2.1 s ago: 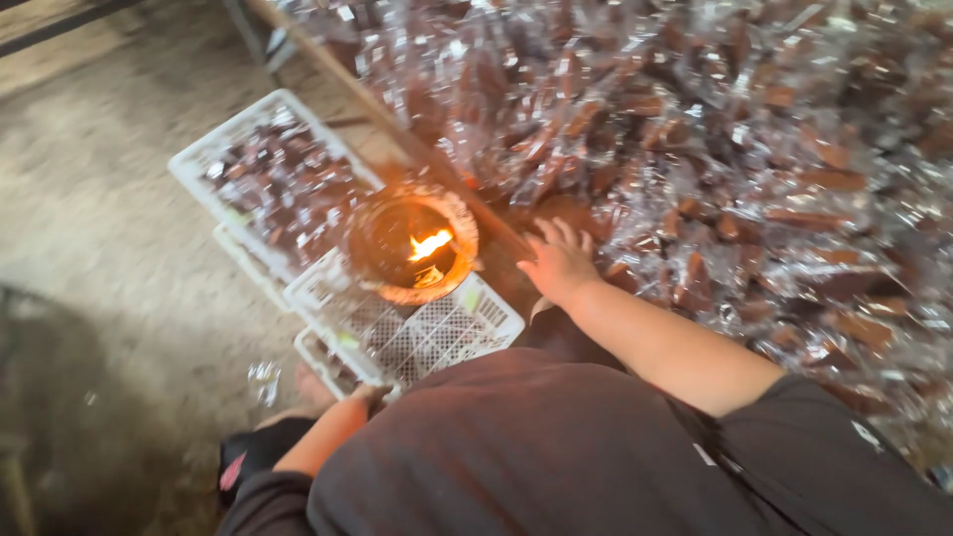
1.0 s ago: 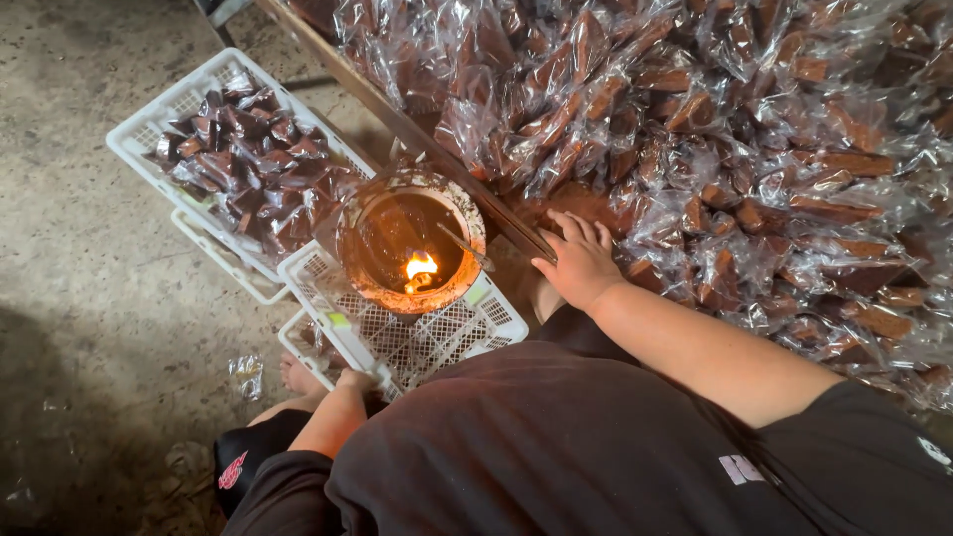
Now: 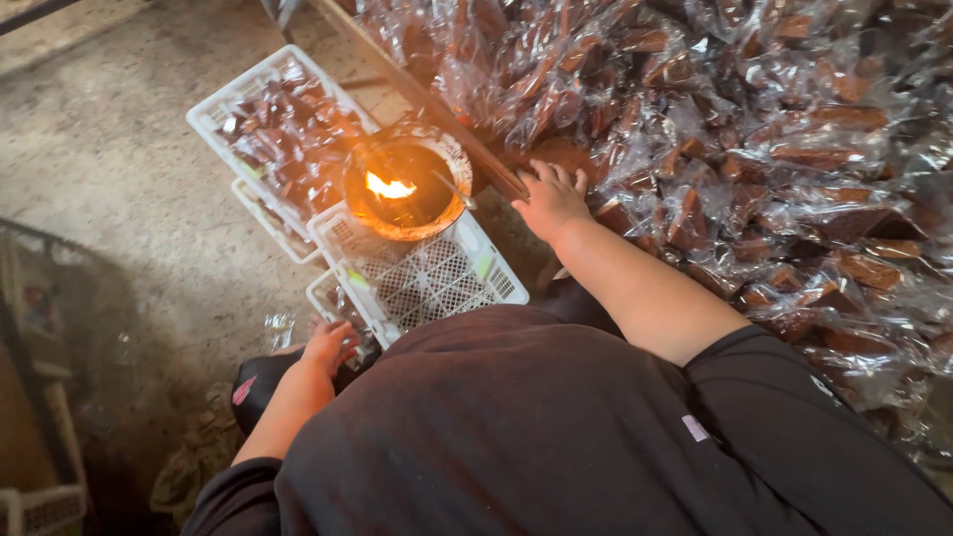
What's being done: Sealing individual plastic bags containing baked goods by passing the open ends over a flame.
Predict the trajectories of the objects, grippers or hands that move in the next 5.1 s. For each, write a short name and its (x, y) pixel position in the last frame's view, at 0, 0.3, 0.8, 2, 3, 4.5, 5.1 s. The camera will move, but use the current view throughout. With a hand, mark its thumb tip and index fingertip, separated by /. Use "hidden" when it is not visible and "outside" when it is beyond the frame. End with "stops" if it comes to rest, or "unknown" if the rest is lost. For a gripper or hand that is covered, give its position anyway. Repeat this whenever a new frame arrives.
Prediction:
brown cake slice in clear bag: hidden hidden hidden (727, 152) (439, 257) (442, 253) (447, 261)
left hand: (349, 321)/(340, 321) (352, 313)/(340, 307) (326, 345)/(340, 333) (321, 312)/(323, 302) (435, 255)/(426, 250) (444, 231)/(457, 238) (448, 258)/(426, 242)
right hand: (515, 198)/(523, 174) (524, 197)/(534, 171) (628, 176)/(672, 132) (685, 152)/(724, 145) (456, 250)/(451, 240) (478, 200)/(472, 197) (451, 250)/(468, 264)

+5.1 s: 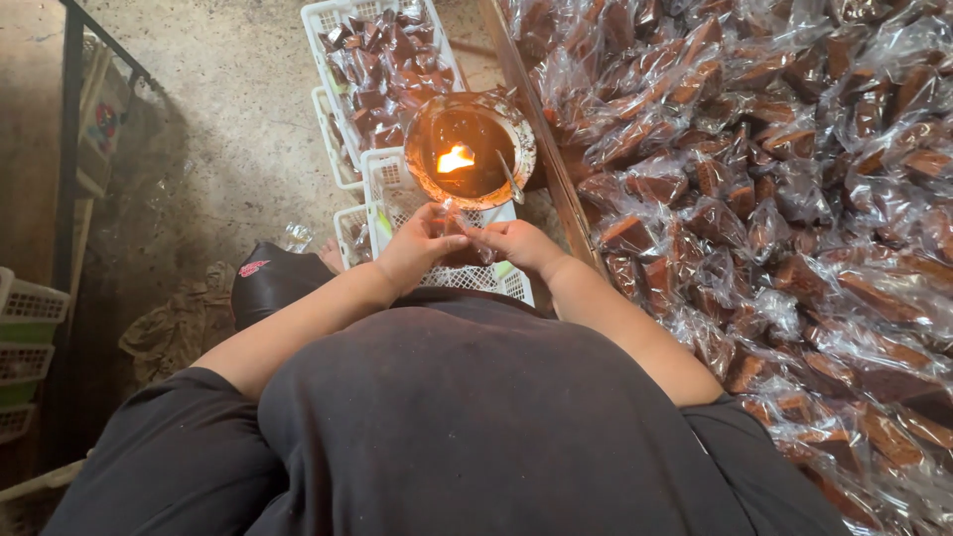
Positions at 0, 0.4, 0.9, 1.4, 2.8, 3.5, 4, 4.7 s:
brown cake slice in clear bag: (463, 238) (474, 243) (485, 249) stops
brown cake slice in clear bag: (603, 191) (600, 185) (506, 213) (459, 229) (457, 227) (466, 229) (450, 265) hidden
left hand: (464, 235)/(450, 212) (446, 236)/(425, 222) (466, 240)/(452, 195) (467, 232)/(457, 214) (470, 205)/(480, 216) (462, 234)/(452, 213) (454, 240)/(437, 230) (456, 244)/(451, 234)
right hand: (471, 228)/(482, 249) (593, 201)/(596, 177) (511, 217)/(505, 197) (482, 227)/(484, 217) (516, 188)/(513, 183) (474, 222)/(476, 230) (609, 178)/(636, 149) (603, 195)/(631, 145)

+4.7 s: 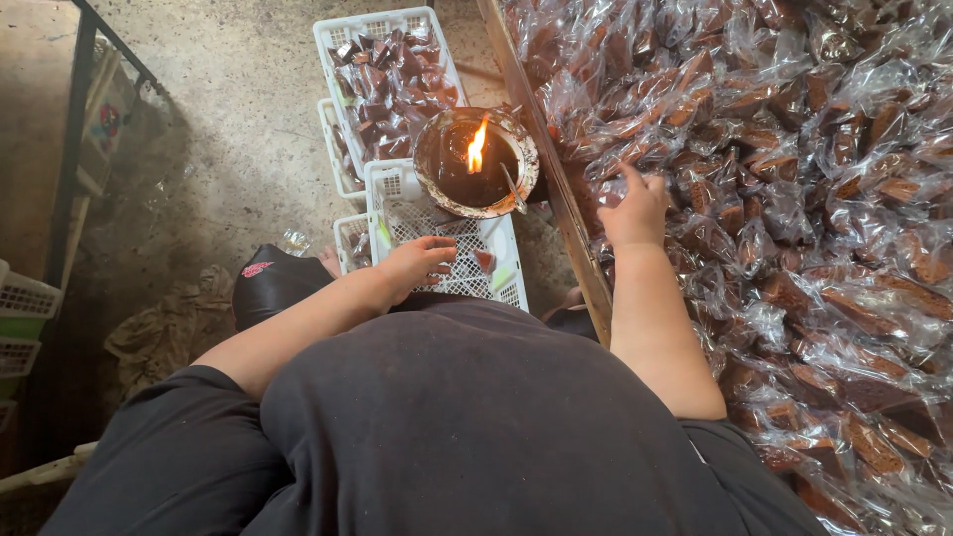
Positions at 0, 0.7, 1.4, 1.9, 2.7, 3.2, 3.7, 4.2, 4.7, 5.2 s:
brown cake slice in clear bag: (616, 191) (470, 234) (455, 228) (459, 232) (470, 260) (472, 255) (458, 237) (467, 238) (449, 260) hidden
left hand: (459, 251)/(453, 242) (459, 235)/(465, 226) (459, 243)/(456, 223) (460, 239)/(459, 218) (461, 238)/(454, 242) (481, 277)/(474, 245) (472, 222)/(483, 230) (467, 247)/(463, 224) (452, 241)/(428, 234) (442, 222)/(463, 233)
right hand: (600, 210)/(627, 164) (494, 222)/(506, 209) (530, 197)/(520, 210) (494, 224)/(497, 226) (499, 218)/(494, 196) (493, 226)/(495, 234) (521, 200)/(517, 199) (490, 216)/(489, 224) (583, 179)/(622, 170) (540, 194)/(550, 187)

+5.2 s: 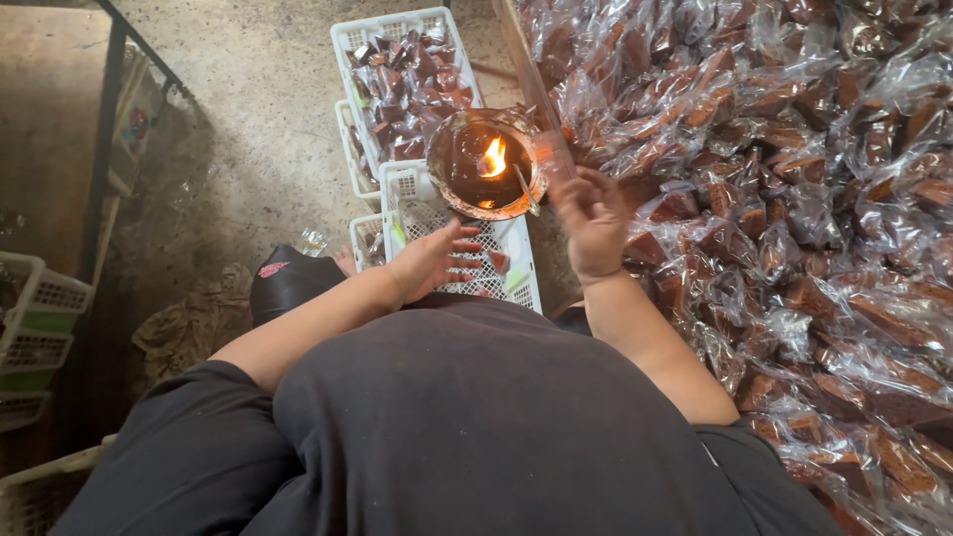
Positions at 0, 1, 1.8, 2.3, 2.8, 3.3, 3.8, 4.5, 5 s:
brown cake slice in clear bag: (557, 161) (481, 240) (477, 234) (482, 239) hidden hidden hidden hidden hidden
brown cake slice in clear bag: hidden hidden hidden hidden hidden (660, 162) (463, 237) (469, 229) (479, 237)
left hand: (456, 221)/(477, 232) (471, 239)/(466, 215) (486, 223)/(501, 231) (479, 239)/(470, 225) (461, 241)/(443, 233) (470, 239)/(465, 229) (473, 251)/(461, 223) (469, 238)/(471, 223) (476, 245)/(473, 224)
right hand: (557, 193)/(567, 185) (503, 226)/(504, 234) (519, 213)/(515, 206) (489, 229)/(493, 246) (631, 187)/(669, 165) (632, 169)/(666, 154) (514, 225)/(522, 193) (513, 222)/(524, 223) (502, 239)/(504, 210)

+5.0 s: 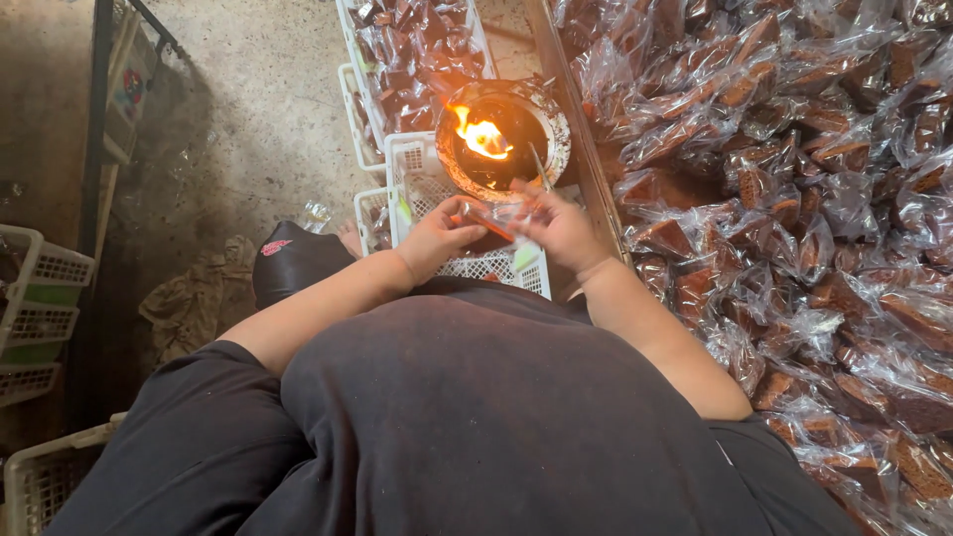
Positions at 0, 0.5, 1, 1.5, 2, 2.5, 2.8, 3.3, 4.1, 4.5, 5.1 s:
brown cake slice in clear bag: (642, 188) (642, 188) (642, 188) (642, 188) (642, 188) (632, 189) (617, 167) (480, 215) (501, 237) (489, 215) (507, 224)
left hand: (488, 229)/(485, 207) (505, 264)/(498, 228) (503, 248)/(494, 250) (499, 211)/(505, 226) (500, 237)/(490, 216) (475, 233)/(463, 220) (491, 240)/(478, 198) (485, 225)/(472, 201) (504, 256)/(502, 223) (503, 207)/(507, 214) (502, 235)/(498, 216)
right hand: (515, 223)/(518, 193) (508, 217)/(510, 216) (551, 183)/(545, 175) (531, 195)/(523, 189) (506, 220)/(510, 229) (621, 204)/(620, 183) (581, 173)/(600, 160) (522, 205)/(529, 200) (513, 219)/(514, 228) (555, 184)/(549, 186) (524, 197)/(523, 203)

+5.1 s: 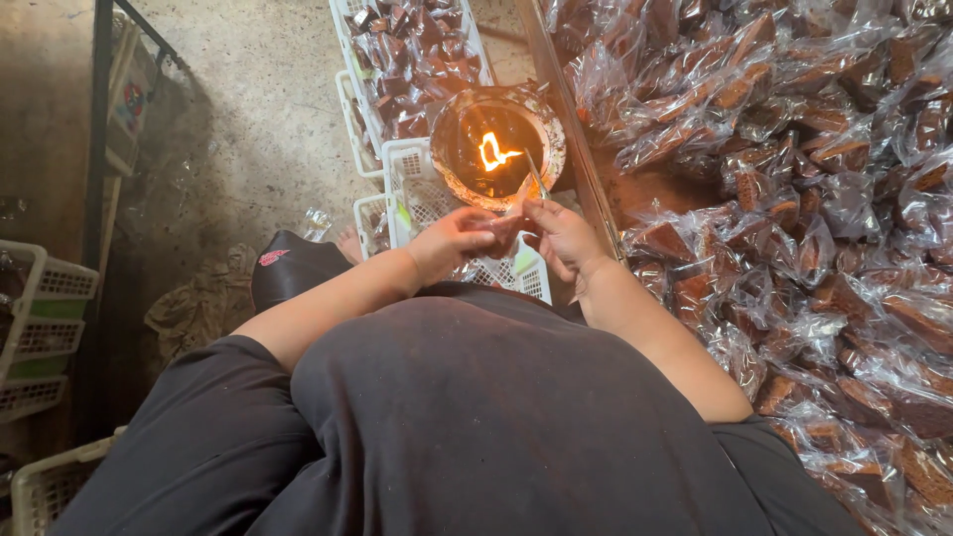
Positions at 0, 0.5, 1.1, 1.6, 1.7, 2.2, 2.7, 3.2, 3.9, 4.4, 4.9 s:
brown cake slice in clear bag: (502, 229) (478, 244) hidden hidden hidden hidden hidden hidden hidden hidden hidden
brown cake slice in clear bag: (661, 240) (661, 240) (642, 176) (481, 224) (478, 217) (485, 243) (497, 246) (479, 226) (478, 245) hidden hidden
brown cake slice in clear bag: hidden hidden hidden hidden hidden hidden hidden hidden hidden (662, 145) (592, 167)
left hand: (498, 239)/(495, 220) (475, 223)/(464, 217) (497, 257)/(491, 212) (501, 238)/(489, 220) (495, 239)/(484, 211) (484, 227)/(476, 222) (508, 273)/(504, 257) (497, 212)/(503, 217) (493, 250)/(487, 222) (461, 227)/(447, 232) (454, 210)/(484, 245)
right hand: (519, 201)/(518, 207) (532, 206)/(539, 209) (605, 181)/(634, 170) (520, 226)/(525, 219) (532, 213)/(544, 202) (507, 245)/(509, 236) (544, 202)/(539, 202) (519, 219)/(515, 203) (495, 239)/(498, 249) (674, 135)/(700, 119) (616, 163)/(622, 151)

